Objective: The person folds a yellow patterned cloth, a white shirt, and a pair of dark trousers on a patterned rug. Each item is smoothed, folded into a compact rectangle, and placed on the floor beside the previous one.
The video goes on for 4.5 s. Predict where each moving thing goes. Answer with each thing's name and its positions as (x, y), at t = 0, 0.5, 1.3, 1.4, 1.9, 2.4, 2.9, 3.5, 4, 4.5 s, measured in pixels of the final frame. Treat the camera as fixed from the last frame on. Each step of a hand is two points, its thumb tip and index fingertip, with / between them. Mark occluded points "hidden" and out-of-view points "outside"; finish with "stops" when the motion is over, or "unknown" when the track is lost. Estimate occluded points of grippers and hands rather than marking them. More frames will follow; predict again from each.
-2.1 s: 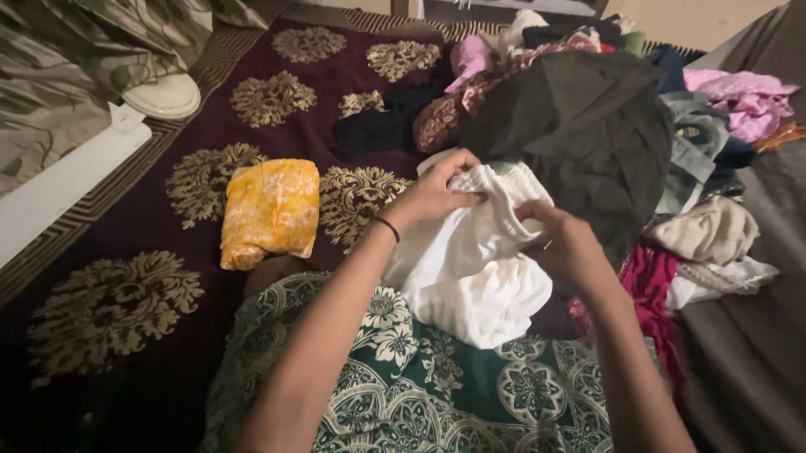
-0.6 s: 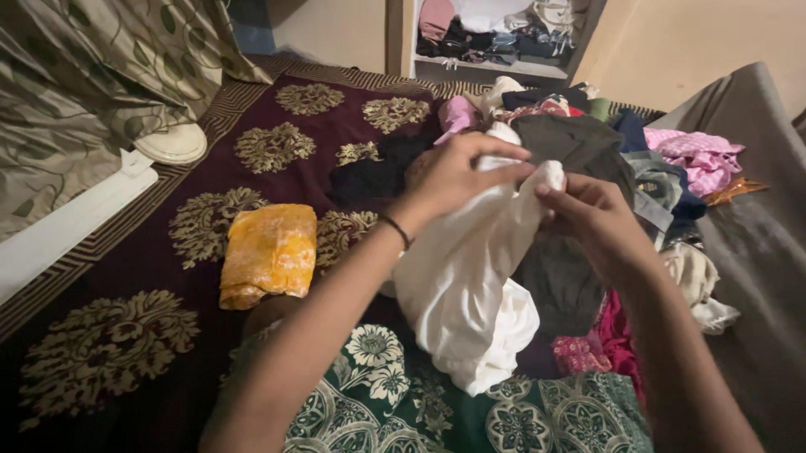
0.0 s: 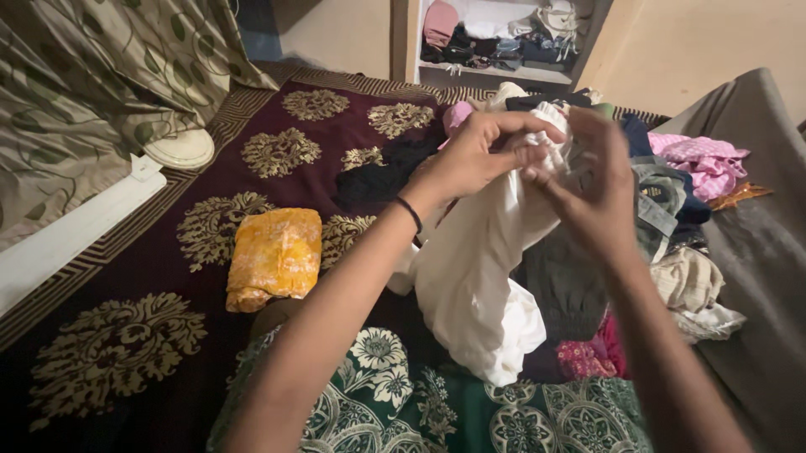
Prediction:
white garment with elastic waistband: (476, 264) (500, 255) (487, 255) (469, 245) (456, 243) (465, 259) (461, 252) (492, 191) (523, 160) (503, 146)
left hand: (546, 152)/(560, 137) (544, 183)/(539, 145) (513, 188)/(525, 182) (485, 161)/(498, 156) (523, 154)/(502, 150) (490, 214)/(479, 196) (482, 201)/(469, 183) (527, 146)/(529, 114) (545, 110)/(548, 90) (504, 83)/(504, 67)
right hand: (526, 173)/(574, 114) (571, 90)/(614, 32) (558, 87)/(594, 40) (572, 81)/(601, 39) (592, 66)/(623, 30) (569, 79)/(610, 37) (585, 67)/(618, 33) outside outside outside

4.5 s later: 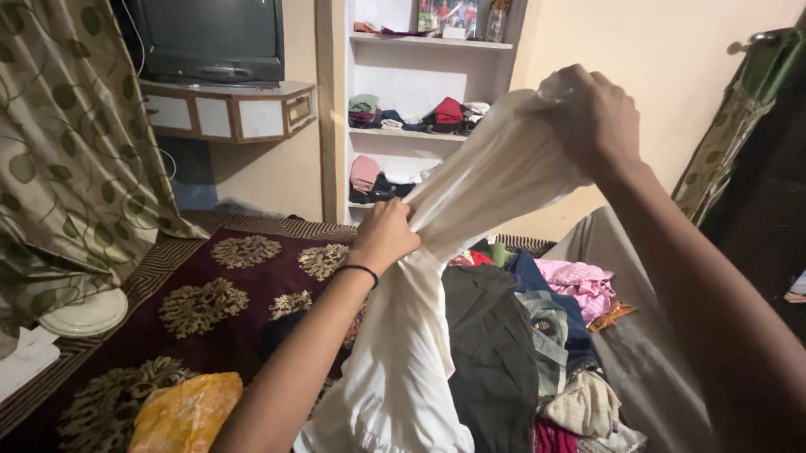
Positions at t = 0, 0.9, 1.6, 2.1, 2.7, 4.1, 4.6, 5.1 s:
white garment with elastic waistband: (416, 289) (451, 302) (469, 314) (474, 322) (479, 311) (400, 218) (428, 289) (442, 339)
left hand: (411, 235)/(410, 221) (410, 328)/(416, 304) (441, 350)/(448, 346) (425, 307)/(430, 286) (447, 287)/(445, 270) (293, 154)/(327, 178) (360, 287)/(349, 288) (372, 366)/(371, 366)
right hand: (534, 109)/(559, 86) (573, 41)/(598, 18) (552, 101)/(570, 71) (526, 129)/(531, 98) (561, 144)/(555, 107) (600, 129)/(620, 103) (614, 145)/(644, 118) (603, 158)/(631, 134)

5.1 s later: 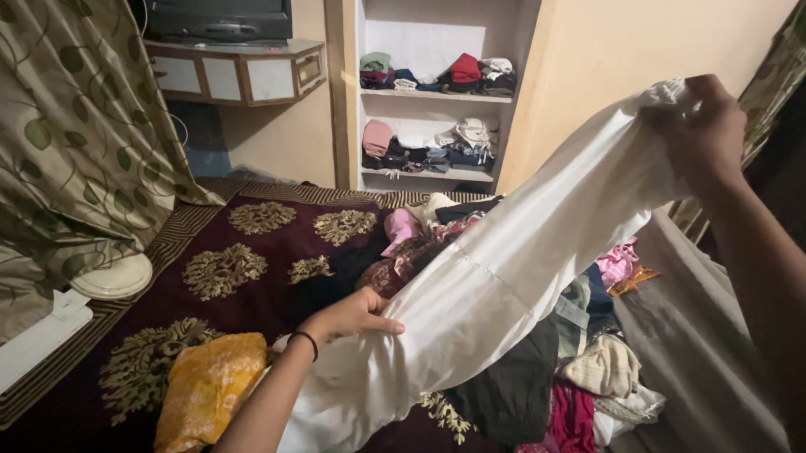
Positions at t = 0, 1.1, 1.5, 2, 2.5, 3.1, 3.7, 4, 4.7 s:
white garment with elastic waistband: (466, 302) (451, 319) (445, 294) (471, 258) (475, 241) (488, 258) (495, 272) (481, 277) (455, 213)
left hand: (395, 327)/(394, 327) (473, 221)/(470, 216) (448, 256)/(447, 240) (433, 286)/(413, 273) (365, 229)/(374, 232) (448, 365)/(436, 332) (443, 339)/(452, 308) (373, 288)/(383, 268) (314, 133)/(322, 115)
right hand: (647, 113)/(681, 84) (490, 269)/(480, 262) (503, 216)/(487, 205) (551, 137)/(547, 121) (576, 121)/(589, 96) (588, 110)/(590, 98) (576, 123)/(579, 112) (594, 129)/(602, 114) (655, 93)/(655, 79)

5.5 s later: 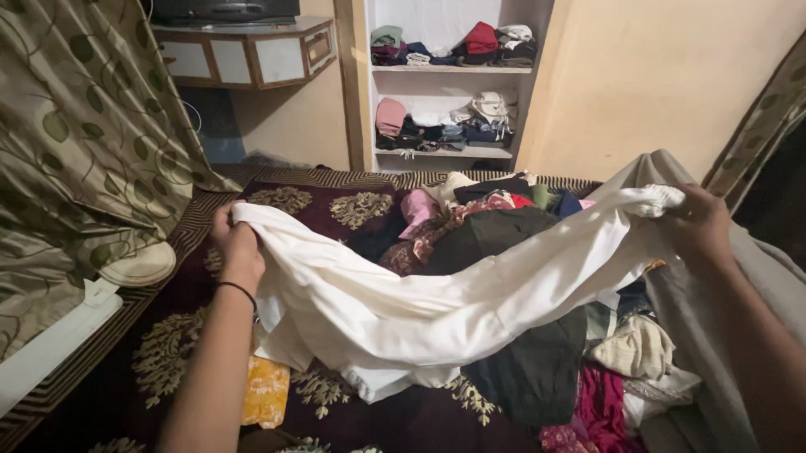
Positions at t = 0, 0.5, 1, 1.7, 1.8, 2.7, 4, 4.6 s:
white garment with elastic waistband: (422, 308) (424, 299) (465, 204) (474, 349) (467, 362) (434, 451) (423, 411) (412, 420)
left hand: (244, 208)/(241, 202) (252, 218)/(256, 215) (247, 87)/(269, 75) (218, 345)/(238, 329) (207, 362)/(221, 344) (258, 307)/(263, 296) outside outside
right hand: (657, 213)/(660, 192) (689, 249)/(711, 231) (783, 212)/outside (779, 405)/(772, 378) (784, 424)/(777, 396) outside outside (568, 416)/(541, 375)

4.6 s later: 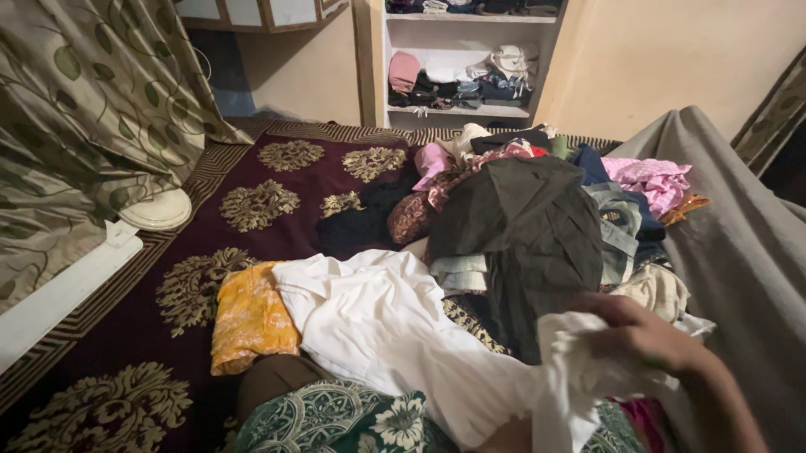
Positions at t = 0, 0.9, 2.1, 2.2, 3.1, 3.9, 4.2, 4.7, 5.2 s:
white garment with elastic waistband: (435, 352) (408, 335) (424, 345) (424, 348) (420, 337) (460, 294) (442, 268) (475, 241) (500, 206)
left hand: (564, 448)/(574, 420) (533, 442)/(546, 424) outside/(501, 394) outside/(504, 418) (425, 384)/(451, 377) (454, 314)/(457, 259) (404, 229)/(429, 205) (396, 116)/(427, 89) (446, 110)/(445, 58)
right hand: (591, 344)/(565, 310) (430, 340)/(415, 322) (519, 390)/(515, 377) (533, 382)/(535, 370) (499, 378)/(497, 380) (510, 252)/(494, 250) (508, 273)/(554, 184) (570, 160)/(549, 145) (604, 112)/(577, 93)

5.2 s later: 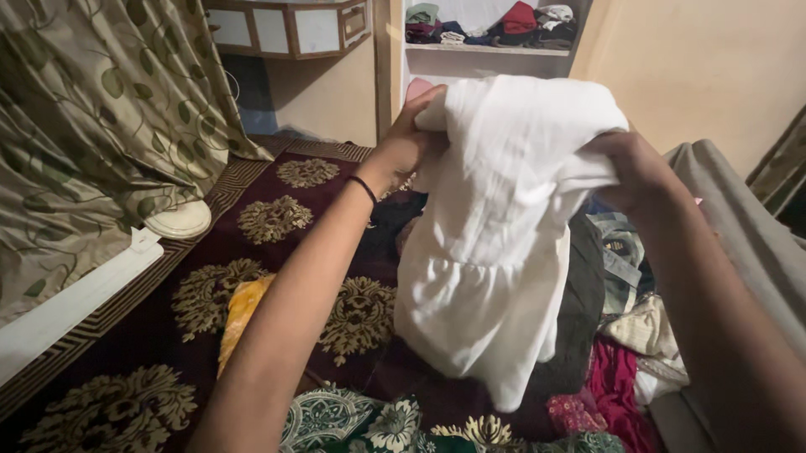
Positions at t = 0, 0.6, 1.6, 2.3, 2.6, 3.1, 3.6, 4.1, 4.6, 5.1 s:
white garment with elastic waistband: (494, 226) (513, 257) (497, 267) (507, 255) (515, 235) (500, 400) outside outside (490, 452) (486, 447)
left hand: (446, 139)/(446, 94) (448, 129)/(473, 129) (483, 173)/(483, 155) (502, 140)/(503, 128) (512, 126)/(509, 98) (469, 372)/(462, 341) (464, 443)/(462, 425) (451, 449)/(456, 448) outside/(449, 441) outside/(452, 443)
right hand: (585, 144)/(563, 126) (585, 161)/(566, 150) (570, 148)/(542, 163) (554, 165)/(544, 137) (573, 166)/(562, 136) (537, 403)/(523, 372) outside outside outside outside

